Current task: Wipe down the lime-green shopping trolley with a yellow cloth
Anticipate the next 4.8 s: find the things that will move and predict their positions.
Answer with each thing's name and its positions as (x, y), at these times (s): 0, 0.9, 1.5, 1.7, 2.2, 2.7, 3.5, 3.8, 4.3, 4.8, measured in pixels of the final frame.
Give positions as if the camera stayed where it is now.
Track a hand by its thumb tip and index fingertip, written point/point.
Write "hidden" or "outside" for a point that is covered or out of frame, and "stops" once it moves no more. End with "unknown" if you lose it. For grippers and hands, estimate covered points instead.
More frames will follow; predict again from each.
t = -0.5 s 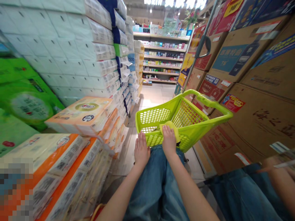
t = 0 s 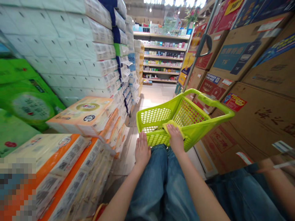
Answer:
yellow cloth: (173, 128) (169, 129) (179, 128) (161, 130) (175, 128) (154, 131) (159, 130) (157, 130) (179, 128) (156, 131)
right hand: (172, 137)/(165, 126) (167, 138)/(161, 126) (177, 138)/(172, 125) (160, 139)/(155, 128) (174, 139)/(168, 127) (150, 141)/(145, 131) (156, 141)/(152, 129) (156, 141)/(149, 131) (176, 138)/(172, 125) (155, 141)/(149, 131)

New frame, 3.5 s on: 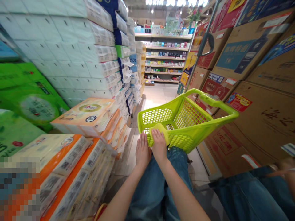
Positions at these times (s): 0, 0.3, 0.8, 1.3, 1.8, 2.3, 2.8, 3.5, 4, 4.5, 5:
yellow cloth: (159, 131) (158, 131) (180, 129) (157, 132) (175, 130) (164, 130) (168, 131) (184, 128) (156, 132) (183, 128) (157, 131)
right hand: (157, 142)/(153, 130) (157, 143)/(149, 132) (177, 139)/(173, 126) (156, 142)/(149, 131) (172, 140)/(167, 128) (165, 141)/(158, 130) (165, 140)/(160, 129) (182, 138)/(176, 126) (152, 141)/(147, 131) (179, 138)/(175, 126) (156, 141)/(150, 131)

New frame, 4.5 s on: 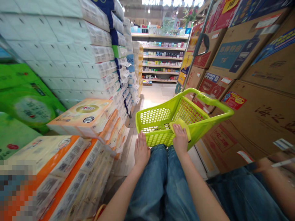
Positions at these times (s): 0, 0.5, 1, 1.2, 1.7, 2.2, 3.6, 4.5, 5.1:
yellow cloth: (180, 127) (155, 131) (174, 128) (155, 130) (179, 127) (153, 131) (177, 128) (167, 128) (153, 131)
right hand: (177, 137)/(172, 125) (154, 140)/(148, 131) (171, 137)/(167, 126) (153, 140)/(148, 130) (178, 138)/(171, 126) (150, 141)/(145, 131) (177, 139)/(170, 127) (170, 140)/(162, 129) (151, 141)/(146, 131)

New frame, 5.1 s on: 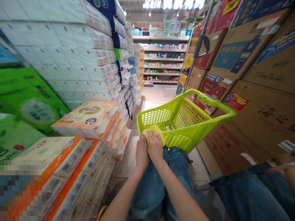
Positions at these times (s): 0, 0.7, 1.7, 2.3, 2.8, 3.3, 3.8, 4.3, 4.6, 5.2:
yellow cloth: (154, 132) (178, 129) (174, 130) (167, 129) (181, 129) (206, 122) (209, 121) (184, 127) (214, 120) (189, 126)
left hand: (146, 147)/(145, 135) (148, 148)/(145, 134) (148, 148)/(145, 134) (147, 148)/(145, 134) (172, 140)/(170, 126) (172, 142)/(173, 127) stops
right hand: (153, 142)/(148, 132) (175, 140)/(171, 127) (171, 140)/(166, 128) (168, 141)/(161, 130) (182, 139)/(174, 128) (199, 132)/(198, 119) (205, 131)/(199, 119) (183, 137)/(176, 126) (210, 130)/(204, 118) (190, 136)/(182, 125)

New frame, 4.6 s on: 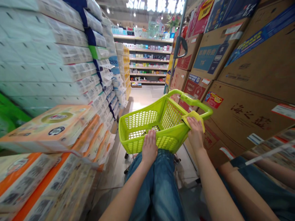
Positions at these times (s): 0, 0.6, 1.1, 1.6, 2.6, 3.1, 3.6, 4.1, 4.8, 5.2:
yellow cloth: (194, 120) (171, 127) (174, 127) (188, 121) (192, 120) (165, 129) (175, 126) (183, 123) (166, 129) (185, 123)
right hand: (190, 130)/(185, 119) (172, 137)/(164, 127) (172, 136)/(166, 125) (186, 133)/(179, 121) (188, 130)/(184, 119) (168, 139)/(159, 129) (173, 135)/(167, 125) (182, 134)/(174, 123) (169, 139)/(160, 130) (181, 133)/(176, 122)

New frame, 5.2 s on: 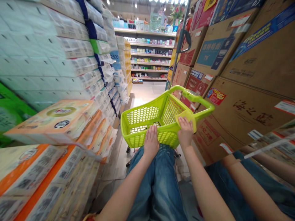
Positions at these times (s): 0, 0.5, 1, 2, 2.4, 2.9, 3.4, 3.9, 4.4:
yellow cloth: (186, 118) (182, 118) (165, 125) (170, 123) (176, 121) (190, 116) (166, 124) (168, 123) (188, 117)
right hand: (182, 128)/(177, 117) (182, 129)/(174, 119) (165, 135)/(158, 125) (173, 133)/(165, 123) (174, 131)/(168, 120) (187, 126)/(181, 117) (167, 134)/(160, 124) (167, 133)/(162, 122) (184, 127)/(180, 116)

